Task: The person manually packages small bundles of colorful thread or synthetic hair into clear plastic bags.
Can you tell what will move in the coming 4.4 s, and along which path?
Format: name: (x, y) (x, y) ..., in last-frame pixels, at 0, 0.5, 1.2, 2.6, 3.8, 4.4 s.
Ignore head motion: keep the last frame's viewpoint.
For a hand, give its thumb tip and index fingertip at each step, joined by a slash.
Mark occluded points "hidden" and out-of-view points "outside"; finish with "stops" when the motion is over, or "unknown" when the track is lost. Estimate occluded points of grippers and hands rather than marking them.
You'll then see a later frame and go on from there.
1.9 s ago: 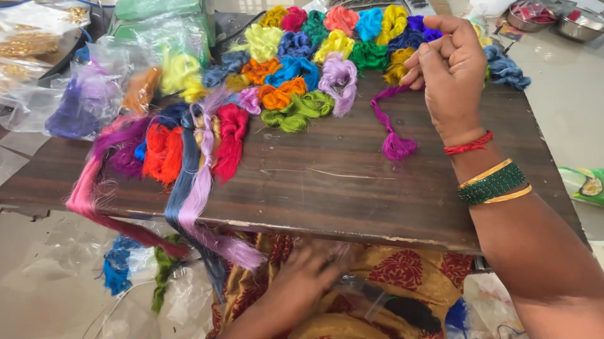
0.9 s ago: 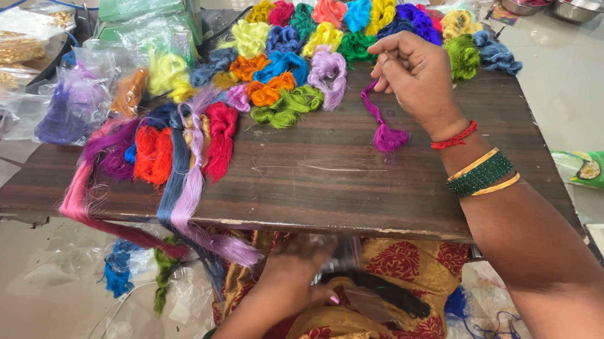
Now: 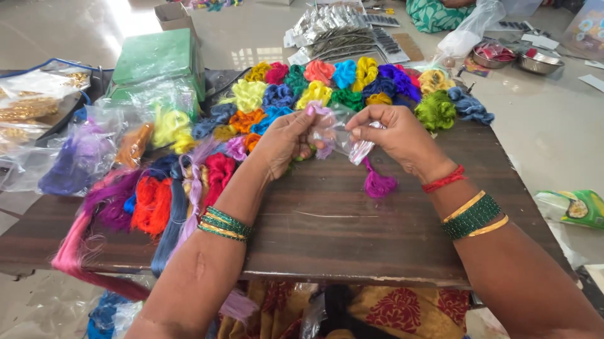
small clear plastic bag: (342, 134) (340, 132) (346, 135) (335, 159) (303, 119) (326, 136)
lavender thread bundle: (318, 112) (318, 112) (318, 112) (318, 112) (329, 140) (382, 150)
left hand: (315, 112)/(327, 119) (324, 120)/(324, 113) (343, 142)/(335, 142) (339, 183)/(355, 131) (315, 137)/(315, 111) (335, 158)/(343, 128)
right hand: (355, 131)/(350, 126) (350, 128)/(346, 131) (364, 108)/(357, 97) (345, 171)/(335, 171) (318, 123)/(319, 108) (374, 123)/(359, 122)

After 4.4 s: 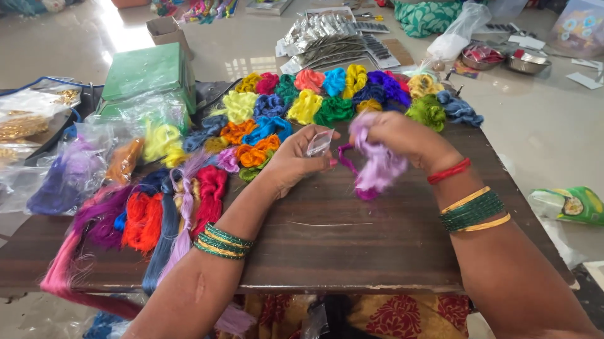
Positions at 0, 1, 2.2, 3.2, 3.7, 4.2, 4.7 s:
small clear plastic bag: (320, 143) (314, 149) (313, 142) (313, 147) (318, 158) (320, 150) (319, 148)
lavender thread bundle: (376, 155) (339, 182) (339, 182) (344, 129) (347, 182) (353, 183) (369, 143)
left hand: (330, 165)/(336, 135) (329, 163)/(330, 134) (325, 159)/(328, 126) (330, 162)/(329, 126) (332, 166)/(332, 136) (339, 162)/(339, 139) (339, 165)/(339, 135)
right hand: (367, 129)/(351, 128) (330, 159)/(330, 150) (356, 150)/(343, 139) (366, 108)/(359, 92) (348, 170)/(324, 155) (357, 168)/(328, 157) (381, 122)/(368, 109)

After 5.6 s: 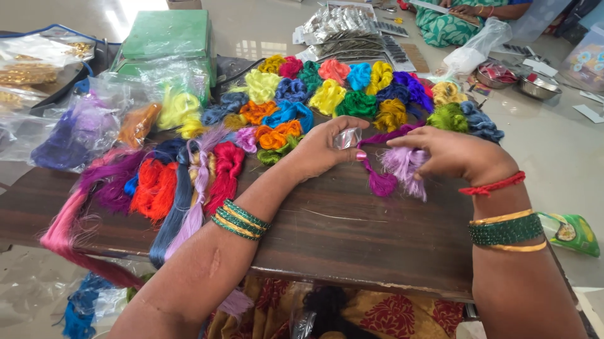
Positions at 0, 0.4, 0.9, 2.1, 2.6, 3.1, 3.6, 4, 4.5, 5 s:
small clear plastic bag: (347, 138) (346, 139) (353, 143) (353, 153) (351, 153) (350, 146) (348, 149) (343, 168) (359, 137) (361, 151)
lavender thread bundle: (406, 168) (401, 179) (386, 153) (372, 155) (363, 149) (355, 139) (351, 144) (342, 171) (356, 143) (359, 152)
left hand: (364, 158)/(366, 124) (363, 160)/(366, 125) (367, 161)/(368, 128) (371, 167)/(372, 110) (371, 161)/(367, 101) (372, 164)/(356, 90) (373, 169)/(355, 88) (370, 159)/(347, 84) (368, 164)/(371, 132) (369, 171)/(371, 141)
right hand: (417, 172)/(392, 142) (404, 172)/(389, 161) (387, 141)/(379, 131) (384, 150)/(364, 142) (366, 145)/(364, 134) (364, 149)/(351, 140) (355, 146)/(357, 139) (364, 168)/(351, 145) (380, 131)/(376, 111) (377, 164)/(357, 148)

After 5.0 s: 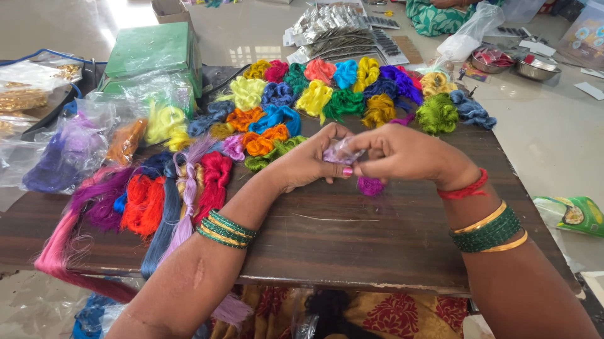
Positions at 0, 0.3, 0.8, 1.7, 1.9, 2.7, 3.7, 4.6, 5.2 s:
small clear plastic bag: (342, 153) (340, 152) (338, 145) (339, 147) (338, 157) (124, 147) (55, 178) stops
lavender thread bundle: (340, 153) (339, 156) (335, 151) (339, 149) (339, 161) (125, 152) (54, 185) stops
empty clear plastic bag: hidden hidden hidden hidden hidden hidden outside (342, 330) (342, 144)
left hand: (352, 171)/(353, 141) (352, 157)/(351, 142) (334, 125)/(346, 129) (350, 164)/(350, 144) (348, 145)/(346, 143) (112, 119)/(113, 123) (65, 248)/(45, 233) (314, 326)/(319, 322) (318, 146)/(304, 158)
right hand: (357, 164)/(337, 149) (354, 167)/(332, 152) (356, 140)/(358, 135) (344, 138)/(343, 135) (343, 140)/(342, 136) (351, 130)/(346, 126) (346, 125)/(346, 124) (348, 128)/(347, 127) (369, 102)/(341, 123)

